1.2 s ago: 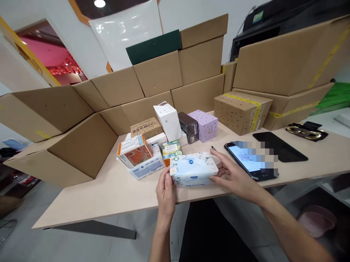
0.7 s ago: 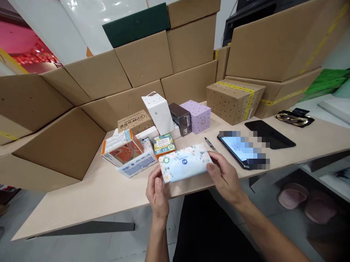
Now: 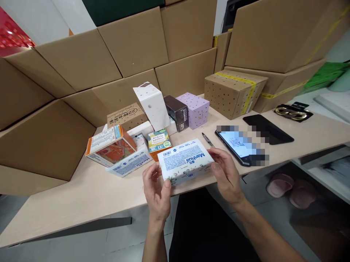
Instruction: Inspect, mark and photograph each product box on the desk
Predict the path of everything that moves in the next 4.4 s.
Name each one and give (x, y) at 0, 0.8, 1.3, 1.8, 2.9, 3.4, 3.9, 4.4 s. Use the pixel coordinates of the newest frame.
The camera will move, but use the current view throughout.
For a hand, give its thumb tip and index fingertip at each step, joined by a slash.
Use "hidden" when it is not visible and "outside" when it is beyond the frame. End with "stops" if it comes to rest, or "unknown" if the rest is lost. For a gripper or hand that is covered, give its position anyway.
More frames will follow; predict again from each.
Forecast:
black and clear pen: (208, 140) (208, 140) (207, 137) (240, 138) (207, 140) (207, 142) (239, 144) (205, 146)
rugged black smartphone: (240, 145) (240, 145) (240, 145) (240, 145) (240, 145) (240, 145) (244, 146) (248, 146)
left hand: (167, 179)/(156, 165) (169, 182)/(155, 167) (175, 179)/(166, 164) (180, 182)/(170, 164) (177, 180)/(172, 166) (177, 181)/(172, 166) (180, 180)/(172, 165) (175, 176)/(162, 162)
right hand: (212, 164)/(210, 149) (220, 158)/(217, 151) (210, 146)/(203, 140) (231, 124)/(225, 129) (188, 148)/(189, 152) (188, 149)/(190, 153) (219, 136)/(215, 129) (220, 144)/(215, 131)

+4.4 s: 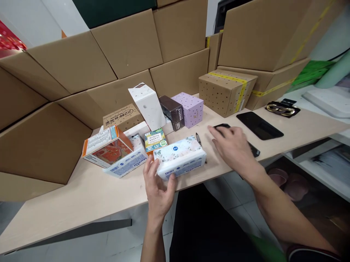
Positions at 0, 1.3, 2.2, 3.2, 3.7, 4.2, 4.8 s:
white and blue floral tissue pack: (179, 157) (168, 169) (168, 169) (168, 169) (168, 169) (178, 159) (187, 156)
rugged black smartphone: (241, 143) (207, 184) (204, 181) (218, 165) (225, 147) (228, 143) (228, 143)
left hand: (171, 174)/(158, 160) (185, 172)/(201, 167) (183, 172)/(197, 164) (183, 183)/(194, 167) (168, 177)/(159, 165) (168, 177)/(159, 164) (164, 180)/(148, 172)

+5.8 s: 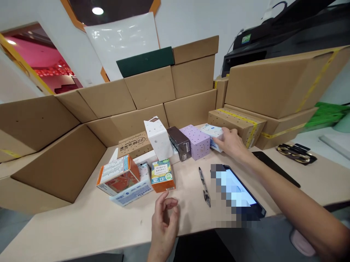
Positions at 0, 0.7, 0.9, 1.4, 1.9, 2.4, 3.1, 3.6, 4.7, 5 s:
purple patterned box: (196, 141) (193, 140) (193, 140) (195, 135) (207, 149) (187, 180) (177, 199) (183, 206) (177, 201) (178, 198)
left hand: (174, 206)/(167, 193) (175, 206)/(171, 195) (175, 207)/(171, 195) (175, 206)/(171, 195) (174, 205)/(168, 196) (151, 217)/(147, 202) (147, 222)/(150, 198) (168, 239)/(154, 222) (162, 237)/(148, 221) (162, 228)/(150, 218)
right hand: (213, 138)/(221, 132) (192, 147)/(200, 133) (191, 146)/(200, 136) (197, 139)/(205, 129) (227, 163)/(228, 140) (216, 202)/(199, 170) (201, 198)/(193, 172) (212, 221)/(206, 197) (208, 218)/(203, 200) (209, 214)/(203, 203)

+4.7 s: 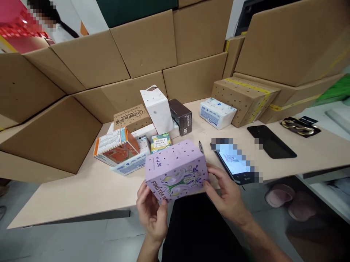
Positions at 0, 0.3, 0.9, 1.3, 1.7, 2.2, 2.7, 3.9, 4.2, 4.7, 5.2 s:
black and clear pen: (201, 148) (201, 148) (201, 148) (199, 147) (222, 154) (246, 168) (244, 168) (244, 178) (245, 183) (231, 145) (207, 144)
purple patterned box: (177, 171) (177, 168) (177, 167) (177, 168) (174, 170) (174, 170) (178, 172) (187, 180) (185, 174) (183, 175) (179, 174)
left hand: (163, 199)/(149, 187) (162, 192)/(151, 185) (161, 192)/(149, 182) (161, 193)/(148, 178) (149, 191)/(145, 168) (151, 182)/(145, 163) (154, 184)/(149, 163) (174, 203)/(154, 182) (175, 202)/(169, 190) (166, 204)/(165, 189) (165, 197)/(165, 183)
right hand: (207, 183)/(203, 169) (207, 180)/(202, 171) (209, 167)/(204, 159) (204, 160)/(197, 153) (221, 162)/(221, 155) (239, 159)/(241, 157) (220, 157)/(222, 149) (228, 160)/(224, 153) (229, 166)/(226, 159) (204, 142)/(203, 145) (190, 146)/(192, 154)

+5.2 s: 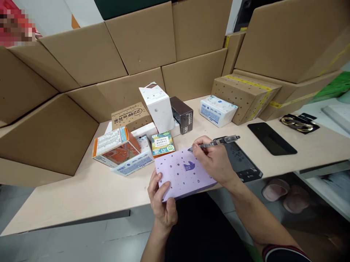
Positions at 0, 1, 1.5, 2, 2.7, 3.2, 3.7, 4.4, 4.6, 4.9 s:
black and clear pen: (214, 143) (211, 143) (206, 146) hidden hidden hidden hidden hidden hidden hidden
rugged black smartphone: (241, 161) (241, 161) (241, 161) (244, 164) (244, 164) hidden (220, 239) (209, 216) (206, 210) (206, 203)
purple patterned box: (184, 174) (182, 175) (187, 175) (188, 172) (162, 188) stops
left hand: (169, 197)/(168, 183) (169, 197)/(168, 184) (170, 196)/(167, 183) (172, 193)/(167, 179) (191, 240)/(198, 223) (198, 176)/(209, 164) (183, 172)/(195, 163) (178, 173)/(188, 161) (176, 172)/(186, 159) (175, 171)/(187, 160)
right hand: (193, 145)/(195, 152) (191, 145)/(193, 152) (213, 149)/(201, 144) (223, 151)/(218, 136) (232, 169)/(246, 150) (228, 203)/(257, 169) (211, 204)/(233, 176) (206, 202)/(227, 177) stops

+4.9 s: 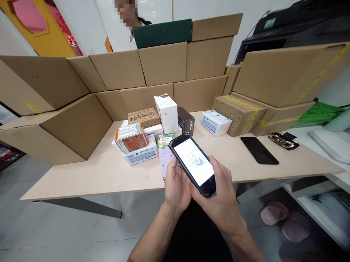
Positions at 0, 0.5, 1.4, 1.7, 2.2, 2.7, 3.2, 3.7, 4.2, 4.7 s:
rugged black smartphone: (194, 164) (228, 156) (220, 155) (224, 155) stops
purple patterned box: (165, 161) (165, 161) (183, 161) (183, 162) (184, 155) (187, 155) (169, 167) (210, 140) (204, 128) (201, 120)
left hand: (176, 157)/(185, 149) (166, 174)/(164, 156) (162, 171)/(160, 160) (171, 180)/(162, 161) (167, 161)/(166, 151) (170, 167)/(167, 155) (150, 165)/(152, 163) (146, 162)/(151, 153) (159, 161)/(163, 156) (163, 163)/(167, 158)
right hand: (195, 180)/(211, 156) (219, 167)/(243, 148) (214, 163)/(229, 151) (199, 173)/(200, 153) (203, 156)/(197, 146) (202, 159)/(195, 151) (190, 191)/(193, 156) (215, 165)/(239, 130) unknown

